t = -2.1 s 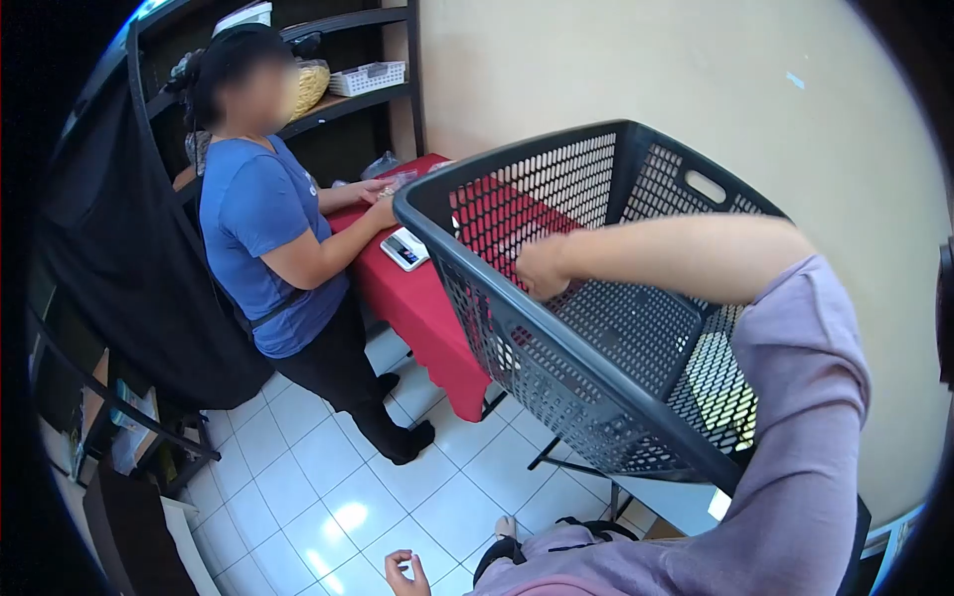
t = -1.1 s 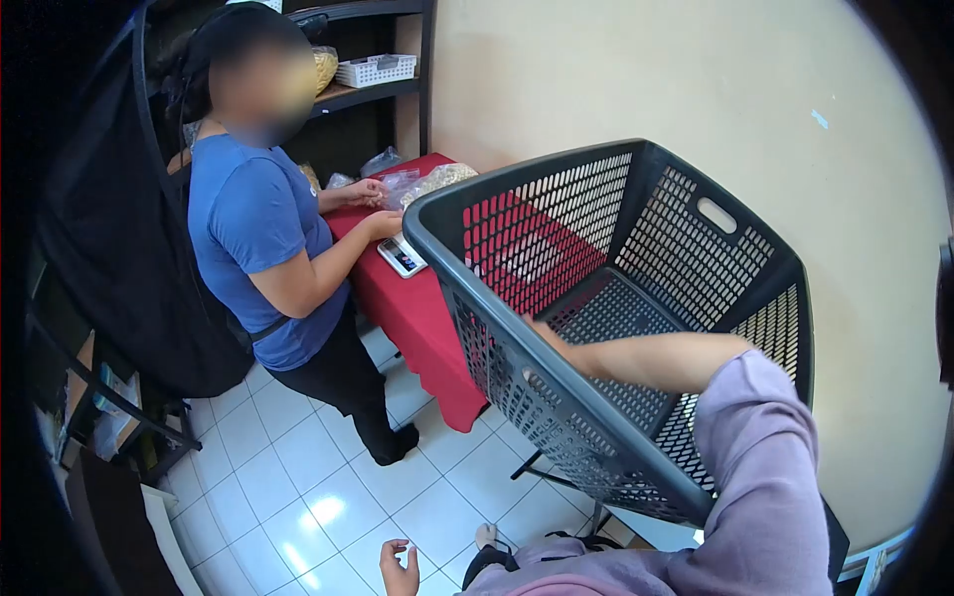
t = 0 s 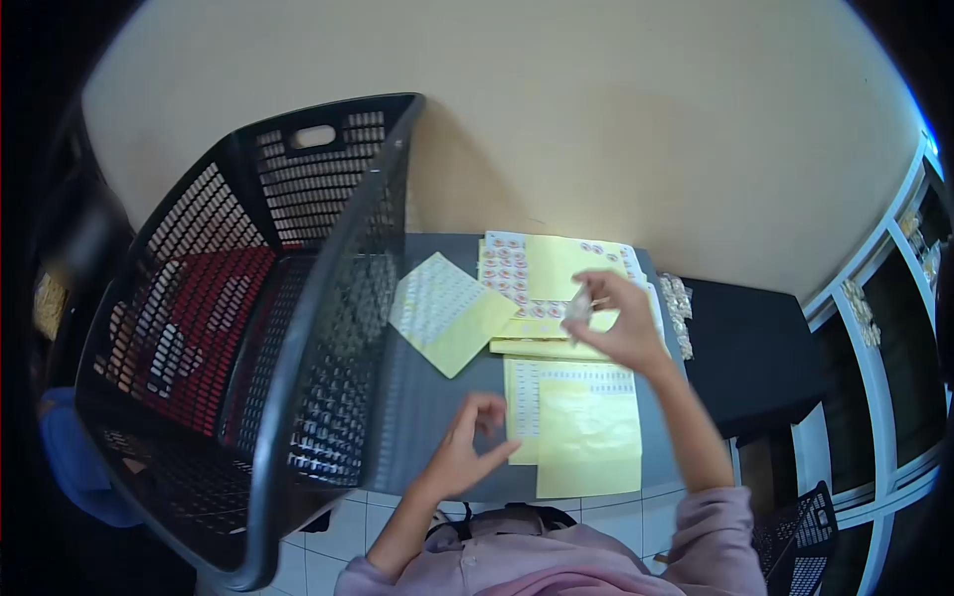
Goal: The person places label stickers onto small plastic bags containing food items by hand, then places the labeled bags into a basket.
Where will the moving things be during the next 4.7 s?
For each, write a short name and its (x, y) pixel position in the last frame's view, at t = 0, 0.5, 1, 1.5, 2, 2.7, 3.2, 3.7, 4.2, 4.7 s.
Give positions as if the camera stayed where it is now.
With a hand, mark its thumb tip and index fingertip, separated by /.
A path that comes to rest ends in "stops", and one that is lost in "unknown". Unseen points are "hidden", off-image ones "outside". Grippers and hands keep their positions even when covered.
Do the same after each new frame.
small clear plastic bag of pale snacks: (578, 313) (579, 337) (575, 354) (574, 354) (573, 356) (570, 363) (570, 357) (570, 368) (580, 358) (576, 361)
left hand: (515, 445)/(501, 409) (574, 356)/(569, 339) (568, 354)/(569, 341) (565, 351)/(564, 349) (562, 350)/(560, 349) (564, 350)/(565, 349) (567, 353)/(559, 331) (569, 362)/(549, 324) (571, 363)/(569, 344) (572, 356)/(570, 354)
right hand: (568, 323)/(577, 283) (574, 348)/(582, 323) (582, 346)/(582, 343) (582, 345)/(579, 339) (580, 348)/(580, 341) (573, 356)/(574, 347) (579, 352)/(575, 340) (576, 357)/(586, 341) (589, 347)/(598, 335) (576, 357)/(585, 331)

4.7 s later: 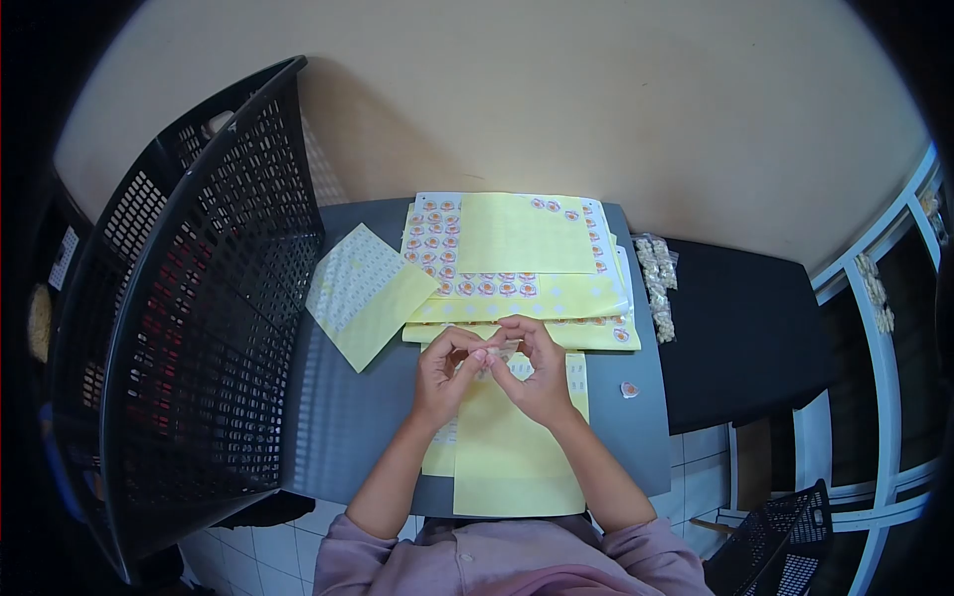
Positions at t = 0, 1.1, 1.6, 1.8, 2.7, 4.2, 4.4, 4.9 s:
right hand: (488, 357)/(501, 322) (491, 350)/(493, 344) (497, 347)/(499, 343) (486, 353)/(490, 341) (502, 343)/(507, 318) (494, 351)/(496, 339) stops

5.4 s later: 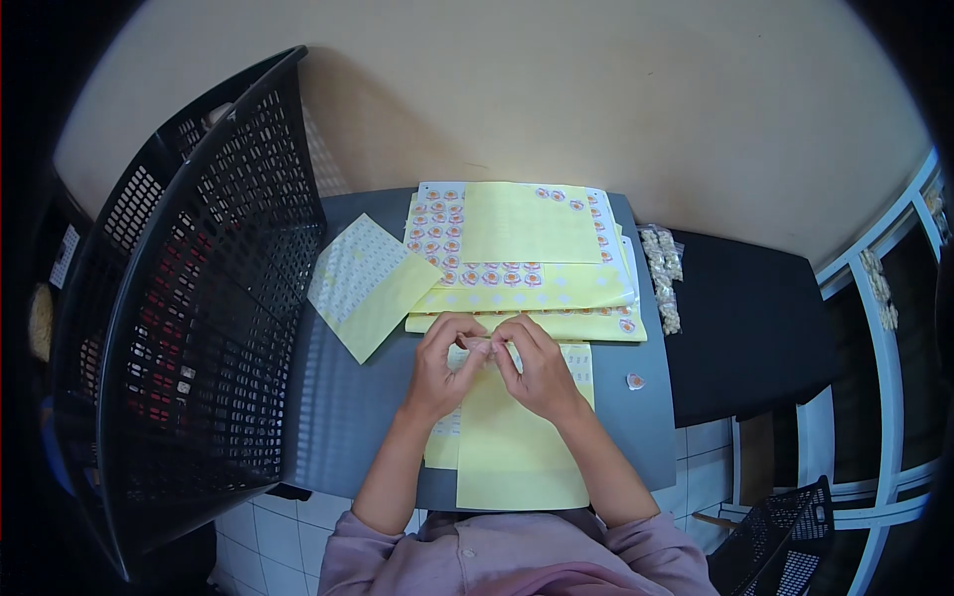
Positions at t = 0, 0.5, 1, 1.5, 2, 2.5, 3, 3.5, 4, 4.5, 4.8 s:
small clear plastic bag of pale snacks: (483, 349) (485, 350) (492, 355) (485, 350) (490, 337) (485, 332) (488, 329) (482, 342) (488, 357) (495, 349) (508, 358)
left hand: (478, 340)/(476, 339) (474, 338)/(470, 336) (481, 344)/(477, 341) (473, 339)/(469, 337) (489, 347)/(485, 327) (476, 333)/(473, 312) (483, 338)/(479, 319) (484, 341)/(482, 330) (483, 339)/(481, 341) (485, 341)/(485, 346) (492, 347)/(492, 351)
right hand: (497, 347)/(501, 340) (493, 345)/(495, 333) (499, 345)/(499, 340) (501, 340)/(503, 333) (508, 328)/(507, 327) (493, 344)/(494, 330) (500, 338)/(503, 333) (496, 340)/(496, 316) (494, 345)/(503, 307) (491, 349)/(511, 293) (496, 352)/(509, 304)

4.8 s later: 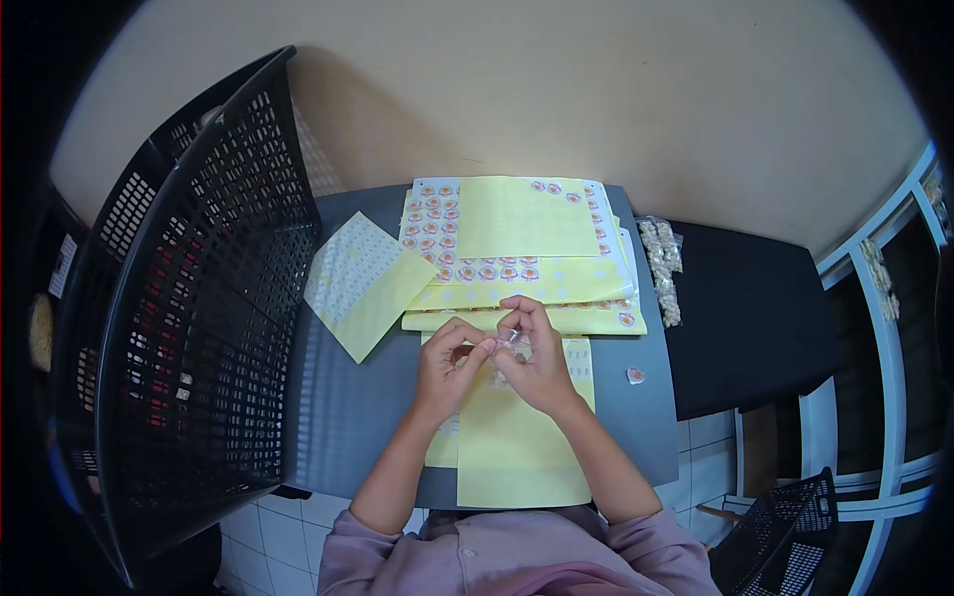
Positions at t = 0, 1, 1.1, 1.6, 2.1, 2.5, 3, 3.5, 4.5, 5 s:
small clear plastic bag of pale snacks: (505, 355) (477, 345) (478, 347) stops
left hand: (489, 343)/(489, 348) (470, 338)/(458, 305) (475, 339)/(459, 298) (480, 342)/(459, 297) (479, 343)/(455, 293) (478, 341)/(461, 308) (471, 333)/(471, 330) stops
right hand: (493, 348)/(505, 300) (491, 338)/(513, 284) (492, 337)/(512, 286) (490, 340)/(506, 292) (496, 337)/(511, 307) (490, 342)/(505, 298) (493, 335)/(499, 308) (494, 339)/(496, 333) stops

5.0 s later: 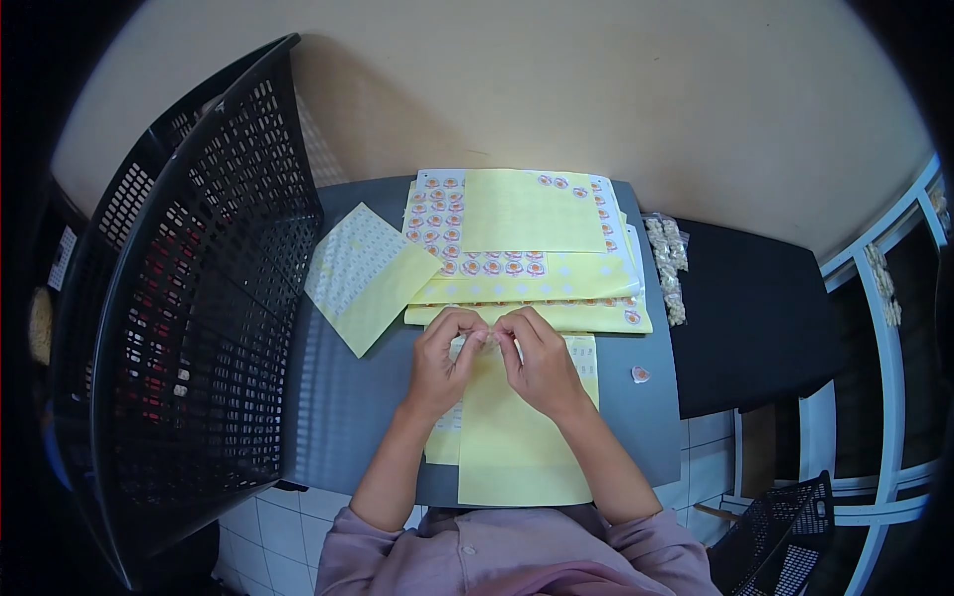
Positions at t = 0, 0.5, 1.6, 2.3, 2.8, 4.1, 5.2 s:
right hand: (500, 337)/(502, 331) (503, 333)/(505, 328) (500, 334)/(502, 328) (497, 340)/(501, 336) (483, 342)/(483, 331) (501, 334)/(497, 308) (498, 337)/(502, 331)

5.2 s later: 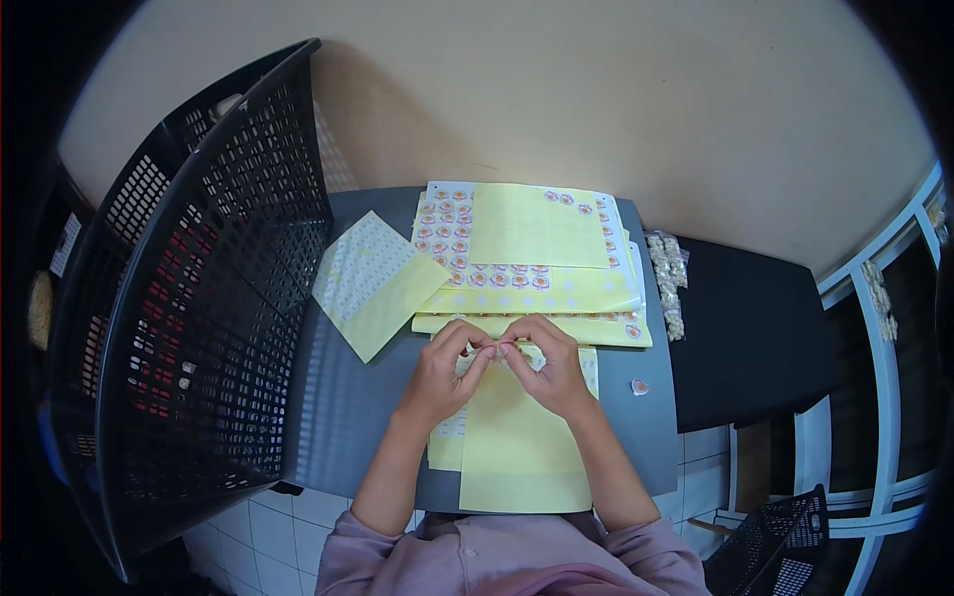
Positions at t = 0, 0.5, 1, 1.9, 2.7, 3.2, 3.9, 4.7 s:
small clear plastic bag of pale snacks: (496, 353) (496, 355) (496, 353) (488, 331) (497, 340) (500, 357) stops
left hand: (490, 351)/(487, 343) (489, 349)/(486, 344) (486, 346)/(482, 339) (495, 353)/(493, 347) (486, 338)/(488, 344) (490, 347)/(492, 338) (489, 349)/(486, 340) (487, 347)/(482, 320)
right hand: (505, 346)/(510, 340) (504, 347)/(506, 341) (503, 346)/(506, 343) (503, 344)/(502, 340) (510, 340)/(511, 338) (518, 331)/(522, 320) (500, 350)/(504, 344) (500, 352)/(507, 346)

